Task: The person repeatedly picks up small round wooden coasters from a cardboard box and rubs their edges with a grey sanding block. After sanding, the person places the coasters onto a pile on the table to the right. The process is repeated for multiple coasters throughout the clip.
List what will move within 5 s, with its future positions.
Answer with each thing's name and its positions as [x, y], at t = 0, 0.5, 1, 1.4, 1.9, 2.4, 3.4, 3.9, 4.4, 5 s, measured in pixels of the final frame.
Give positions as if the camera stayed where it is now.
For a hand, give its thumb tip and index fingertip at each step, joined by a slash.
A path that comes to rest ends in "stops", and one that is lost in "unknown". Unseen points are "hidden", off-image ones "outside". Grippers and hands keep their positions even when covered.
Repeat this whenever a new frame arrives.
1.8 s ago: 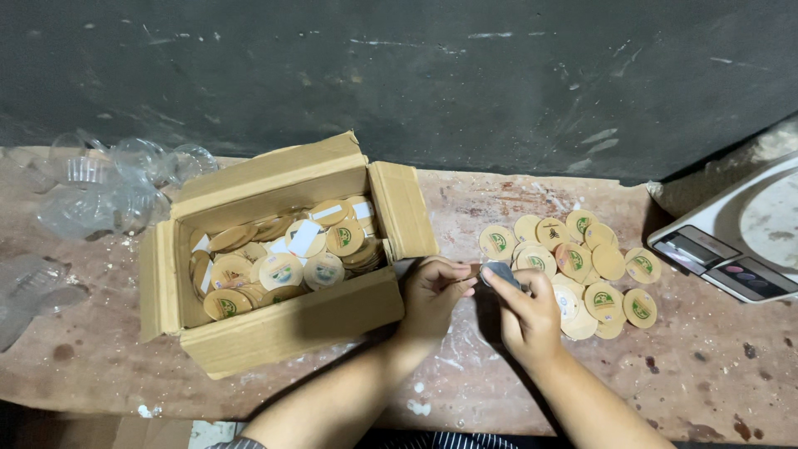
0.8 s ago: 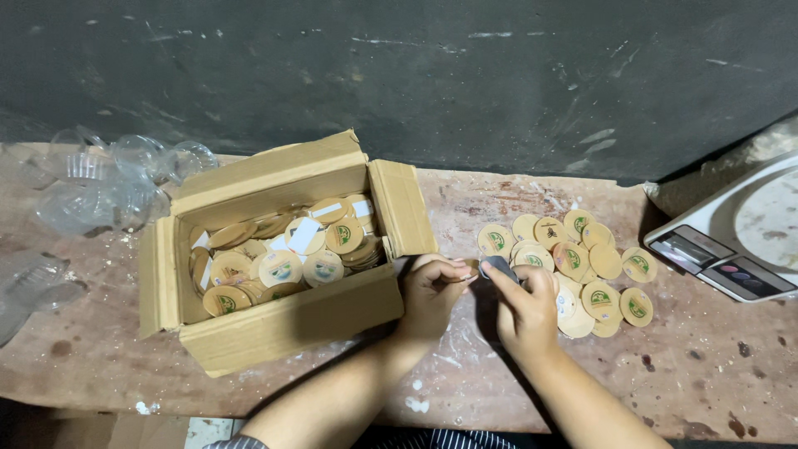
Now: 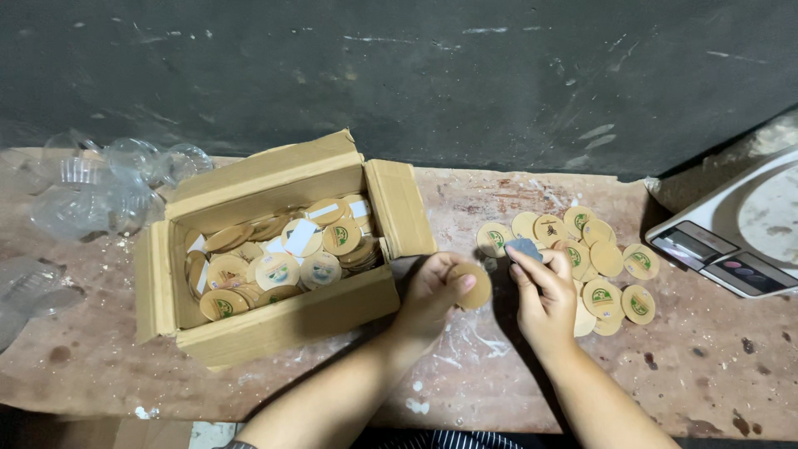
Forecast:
grey sanding block: [522, 251] [503, 265] [502, 264] [497, 265] [496, 272] [494, 273] [492, 269] [497, 269] [486, 276] [487, 273]
round wooden coaster with green logo: [469, 286] [475, 287] [475, 288] [470, 291] [463, 286] [463, 281] [471, 291] [469, 283] [456, 271] [456, 268]
left hand: [476, 273]/[471, 262] [472, 277]/[464, 266] [476, 277]/[472, 265] [470, 278]/[466, 266] [467, 274]/[459, 264] [463, 271]/[453, 264] [473, 281]/[464, 270] [473, 272]/[462, 260] [466, 262]/[458, 245] [455, 261]/[444, 243]
right hand: [519, 266]/[512, 250] [502, 274]/[492, 264] [501, 276]/[491, 268] [498, 277]/[487, 270] [511, 286]/[487, 280] [516, 287]/[490, 281] [506, 279]/[483, 273] [516, 279]/[490, 276] [505, 284]/[478, 284] [500, 285]/[477, 279]

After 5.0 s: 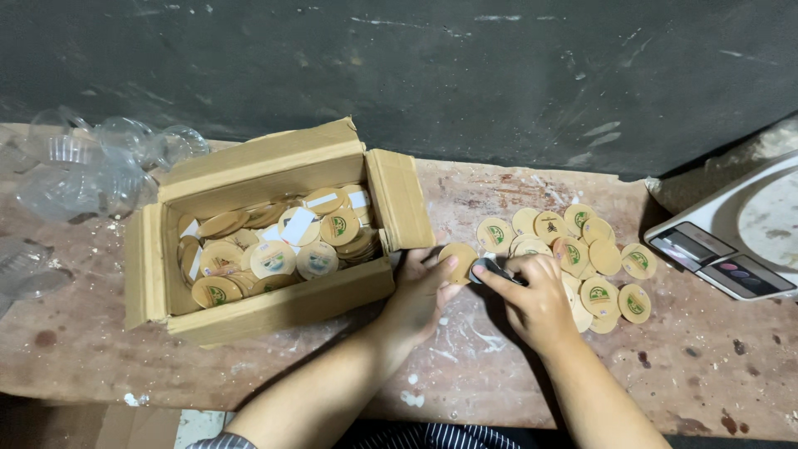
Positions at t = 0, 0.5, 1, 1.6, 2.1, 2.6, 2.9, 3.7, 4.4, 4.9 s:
grey sanding block: [489, 269] [474, 281] [478, 272] [501, 260] [491, 262] [478, 271] [465, 281] [489, 271] [497, 267] [499, 268]
round wooden coaster with green logo: [458, 263] [452, 258] [455, 260] [475, 281] [457, 265] [449, 261] [450, 262] [452, 265] [473, 295] [472, 293]
left hand: [457, 256]/[446, 237] [450, 255]/[448, 237] [453, 257]/[448, 237] [475, 277]/[475, 250] [459, 260]/[455, 236] [446, 260]/[439, 239] [447, 259]/[438, 237] [452, 257]/[443, 234] [476, 290]/[451, 241] [474, 290]/[454, 242]
right hand: [501, 281]/[478, 274] [476, 294]/[453, 287] [491, 285]/[469, 276] [512, 267]/[489, 261] [503, 279]/[480, 267] [488, 290]/[467, 277] [477, 298]/[456, 288] [498, 291]/[474, 283] [511, 276]/[483, 270] [515, 276]/[489, 273]

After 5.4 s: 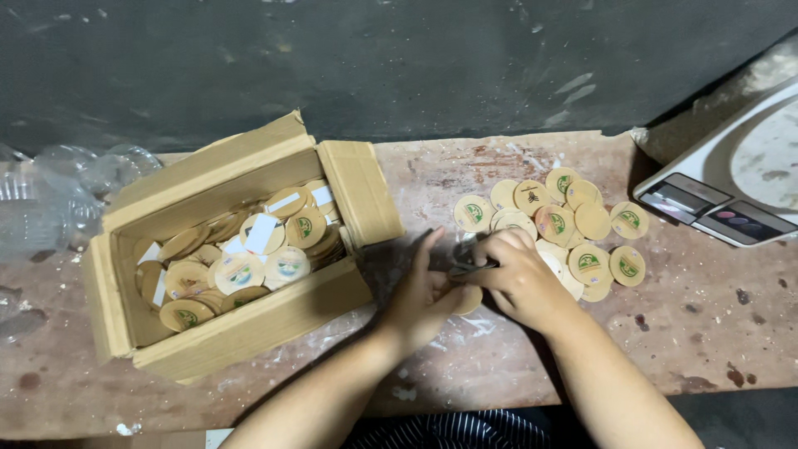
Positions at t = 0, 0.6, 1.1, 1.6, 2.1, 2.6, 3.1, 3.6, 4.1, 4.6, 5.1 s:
grey sanding block: [465, 258] [485, 245] [572, 212] [601, 196] [588, 203] [578, 206] [564, 218] [497, 231] [494, 239] [502, 227] [491, 253]
round wooden coaster with green logo: [461, 296] [445, 265] [510, 230] stops
round wooden coaster with white label: [262, 233] [262, 233] [262, 233] [262, 233] [261, 235] [261, 238] [436, 272] [457, 237] [457, 243] stops
left hand: [466, 293]/[440, 231] [439, 262]/[452, 247] [439, 273]/[446, 240] [462, 279]/[474, 269] [274, 240]/[262, 207] [284, 263]/[258, 231] [422, 264]/[459, 254] [459, 238]/[462, 231] [461, 249]/[448, 245] stops
right hand: [479, 272]/[467, 284] [469, 259]/[464, 241] [551, 213]/[547, 200] [584, 191]/[591, 181] [572, 201]/[579, 185] [561, 210]/[566, 193] [547, 221]/[544, 205] [497, 254]/[482, 231] [504, 253]/[484, 239] [509, 242]/[494, 229] [501, 257]/[481, 258]

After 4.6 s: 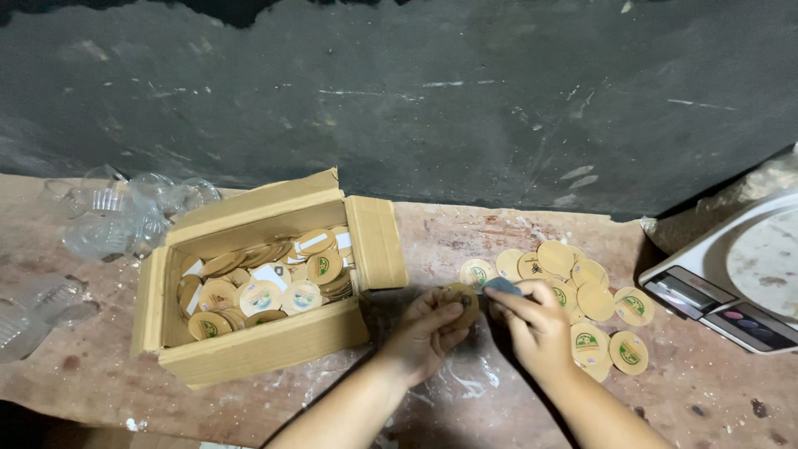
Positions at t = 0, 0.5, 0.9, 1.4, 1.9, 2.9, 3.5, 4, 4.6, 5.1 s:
grey sanding block: [500, 289] [483, 311] [485, 307] [491, 302] [492, 303] [495, 302] [499, 300] [499, 303] stops
round wooden coaster with white label: [458, 306] [455, 301] [456, 304] [457, 307] [456, 304] [458, 308] [466, 314] [465, 315] [463, 313] [467, 323]
left hand: [460, 308]/[452, 300] [457, 304]/[448, 299] [458, 305]/[454, 297] [460, 309]/[452, 304] [458, 308]/[444, 305] [463, 311]/[448, 306] [469, 317]/[459, 309] [468, 315]/[472, 301] [466, 313]/[464, 314] [472, 323]/[450, 327]
right hand: [505, 304]/[492, 290] [491, 315]/[473, 314] [493, 315]/[475, 312] [487, 316]/[478, 312] [487, 314]/[478, 311] [490, 315]/[480, 310] [497, 313]/[488, 312] [495, 321]/[488, 313] [494, 319]/[485, 315] [502, 319]/[489, 313]

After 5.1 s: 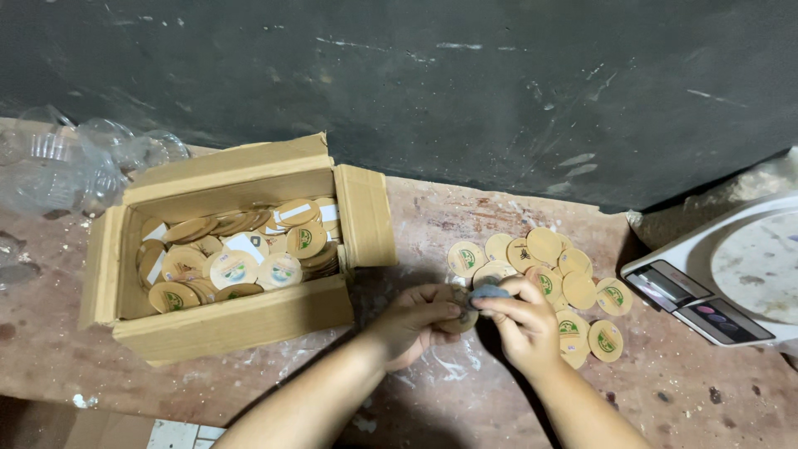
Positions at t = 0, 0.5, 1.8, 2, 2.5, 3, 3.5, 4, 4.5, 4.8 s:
round wooden coaster with white label: [455, 309] [451, 304] [444, 296] [445, 293] [457, 307] [447, 299] [453, 313] [454, 317] [449, 309] [448, 309]
left hand: [459, 309]/[437, 312] [458, 300]/[452, 306] [451, 298]/[422, 311] [455, 293]/[430, 310] [467, 307]/[474, 295] [458, 299]/[455, 308] [470, 314]/[457, 320] [472, 319]/[452, 326] [469, 314]/[442, 322] [472, 315]/[440, 324]
right hand: [493, 307]/[479, 300] [493, 304]/[476, 301] [481, 308]/[473, 299] [478, 313]/[467, 303] [488, 305]/[481, 294] [481, 316]/[471, 309] [486, 311]/[473, 308] [485, 308]/[473, 305] [481, 315]/[470, 313] [481, 315]/[471, 313]

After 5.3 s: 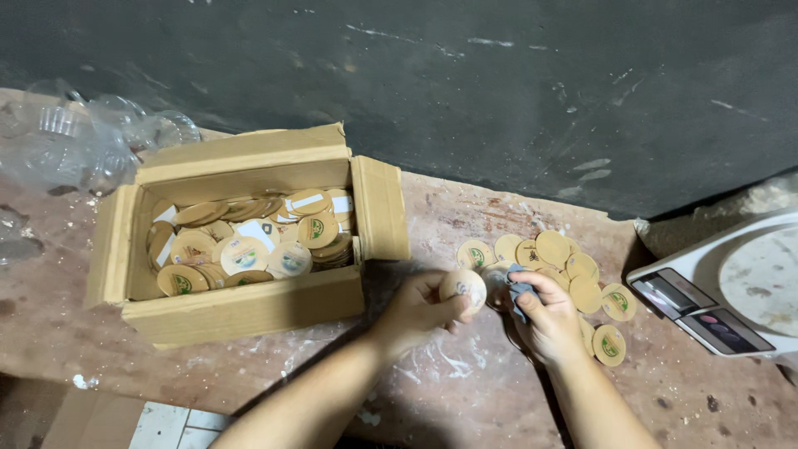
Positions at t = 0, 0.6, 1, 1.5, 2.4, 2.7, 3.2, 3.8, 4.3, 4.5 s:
grey sanding block: [520, 292] [502, 291] [499, 294] [488, 290] [499, 283] [488, 282] [496, 280] [489, 293] [492, 285] [494, 284]
left hand: [477, 303]/[459, 308] [473, 310]/[470, 320] [469, 305]/[463, 317] [467, 299]/[457, 304] [469, 297]/[459, 299] [468, 300]/[454, 305] [479, 308]/[466, 313] [466, 291]/[446, 300] [472, 285]/[459, 296] [467, 289]/[458, 301]
right hand: [510, 292]/[506, 278] [505, 304]/[497, 292] [502, 309]/[493, 296] [486, 308]/[482, 296] [493, 299]/[482, 294] [488, 296]/[480, 288] [490, 296]/[483, 288] [489, 306]/[479, 298] [485, 300]/[480, 293] [492, 298]/[481, 292]

